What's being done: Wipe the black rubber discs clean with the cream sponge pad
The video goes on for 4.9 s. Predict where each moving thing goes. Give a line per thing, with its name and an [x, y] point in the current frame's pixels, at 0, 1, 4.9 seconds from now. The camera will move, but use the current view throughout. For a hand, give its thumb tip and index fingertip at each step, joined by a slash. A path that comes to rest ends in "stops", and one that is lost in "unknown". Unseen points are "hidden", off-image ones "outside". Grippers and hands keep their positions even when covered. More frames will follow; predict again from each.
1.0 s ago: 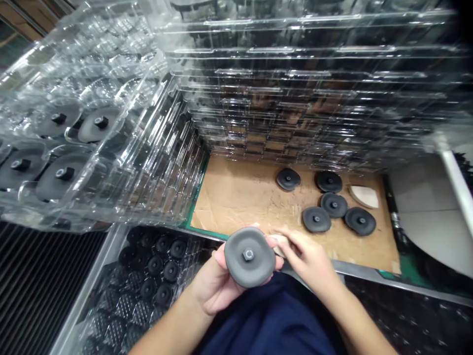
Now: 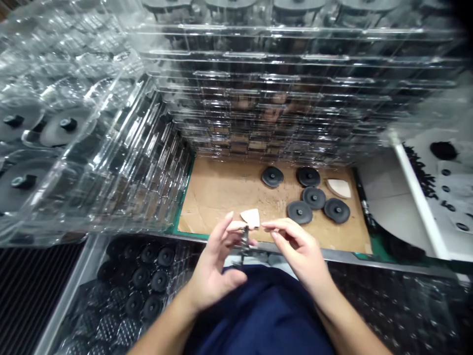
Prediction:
black rubber disc: [245, 245] [307, 295] hidden
left hand: [242, 273]/[232, 217] [310, 330]/[290, 233] outside/[262, 247]
right hand: [272, 230]/[263, 227] [337, 321]/[329, 308] outside/[313, 302]

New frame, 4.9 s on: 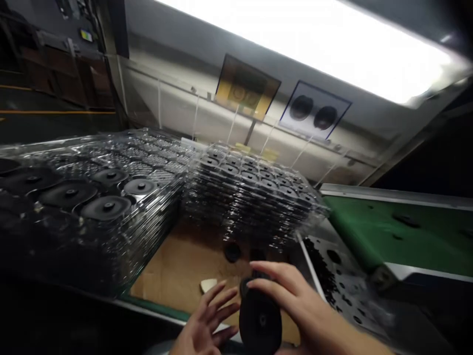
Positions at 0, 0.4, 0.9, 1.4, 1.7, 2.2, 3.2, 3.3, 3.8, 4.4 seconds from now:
black rubber disc: [260, 318] [206, 307] [189, 263] [199, 257] [202, 261] [212, 272] [218, 268] [218, 267] [215, 268] [208, 269]
cream wedge-shaped sponge pad: [208, 286] [208, 286] [211, 287] [206, 280] [211, 282] [228, 265] [230, 287] [227, 291] [222, 296] [228, 311]
left hand: outside/[222, 287] [194, 308]/[205, 292] [180, 262]/[186, 256] [197, 260]/[194, 249] [198, 265]/[199, 251] [200, 272]/[207, 257] [220, 278]/[210, 257] [220, 278]/[209, 257] [219, 280]/[204, 260] [208, 268]/[201, 259]
right hand: outside/[244, 289] [221, 318]/[227, 286] [212, 288]/[210, 279] [210, 281]/[202, 268] [216, 280]/[206, 271] [227, 280]/[219, 273] [232, 292]/[225, 276] [230, 295]/[222, 280] [226, 295]/[218, 281] [238, 291]/[226, 296]

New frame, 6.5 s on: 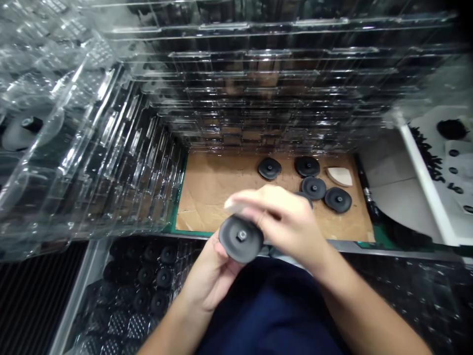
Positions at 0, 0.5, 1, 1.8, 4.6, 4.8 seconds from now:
black rubber disc: [241, 238] [238, 231] [235, 251] [227, 239] hidden [225, 231]
cream wedge-shaped sponge pad: [235, 206] [262, 215] [241, 276] [276, 229] [217, 252] [257, 214]
left hand: [227, 241]/[245, 219] [235, 237]/[239, 211] [236, 266]/[241, 220] [213, 249]/[230, 212] unknown
right hand: [246, 214]/[229, 211] [258, 216]/[247, 205] [250, 270]/[230, 266] [272, 226]/[266, 218] [242, 259]/[215, 253] [257, 216]/[247, 210]

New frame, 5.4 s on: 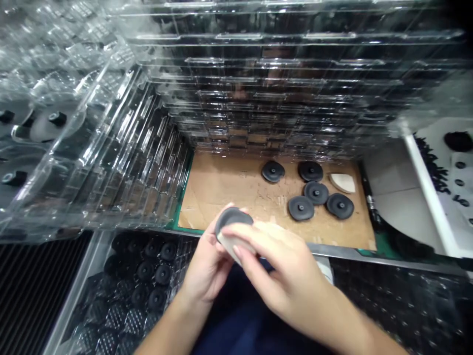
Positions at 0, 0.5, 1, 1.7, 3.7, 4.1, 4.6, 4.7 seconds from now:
black rubber disc: [234, 227] [249, 240] [243, 248] [245, 240] [245, 247] [249, 269] [235, 239] [235, 241]
cream wedge-shaped sponge pad: [234, 246] [274, 233] [278, 241] [246, 220] hidden [216, 245] [252, 212] [252, 212]
left hand: [238, 233]/[236, 208] [250, 253]/[243, 214] [242, 257]/[245, 217] [239, 256]/[246, 215] [243, 255]/[252, 223] [251, 250]/[254, 238] [216, 239]/[242, 217] [216, 246]/[229, 206]
right hand: [238, 243]/[218, 233] [285, 236]/[266, 227] [279, 236]/[270, 230] [264, 243]/[241, 228] [262, 227]/[251, 227] [255, 238]/[224, 243] [264, 206]/[255, 197] [274, 214]/[261, 207]

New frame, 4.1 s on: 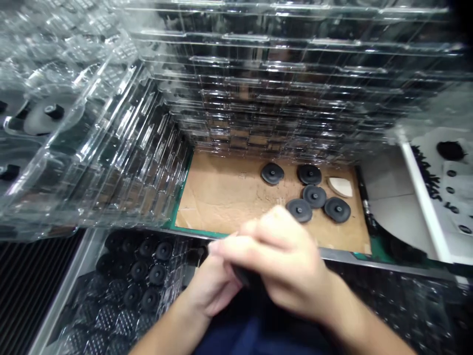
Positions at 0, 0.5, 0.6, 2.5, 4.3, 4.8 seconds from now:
black rubber disc: [249, 273] [236, 242] [236, 244] hidden hidden hidden
cream wedge-shaped sponge pad: [215, 248] [249, 215] stops
left hand: [252, 254]/[254, 241] [217, 242]/[243, 220] [217, 249]/[230, 209] [108, 321]/[105, 313] unknown
right hand: [258, 242]/[226, 246] [264, 210]/[255, 199] [274, 218]/[261, 211] [233, 251]/[231, 253] unknown

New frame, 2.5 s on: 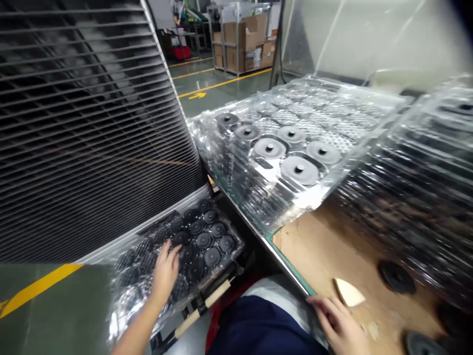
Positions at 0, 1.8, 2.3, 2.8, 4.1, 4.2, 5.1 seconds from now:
black rubber disc: hidden hidden hidden [334, 319] [388, 289] [397, 295] hidden
cream wedge-shaped sponge pad: [348, 293] [348, 293] [348, 293] [348, 293] [385, 261] [405, 319] [457, 344]

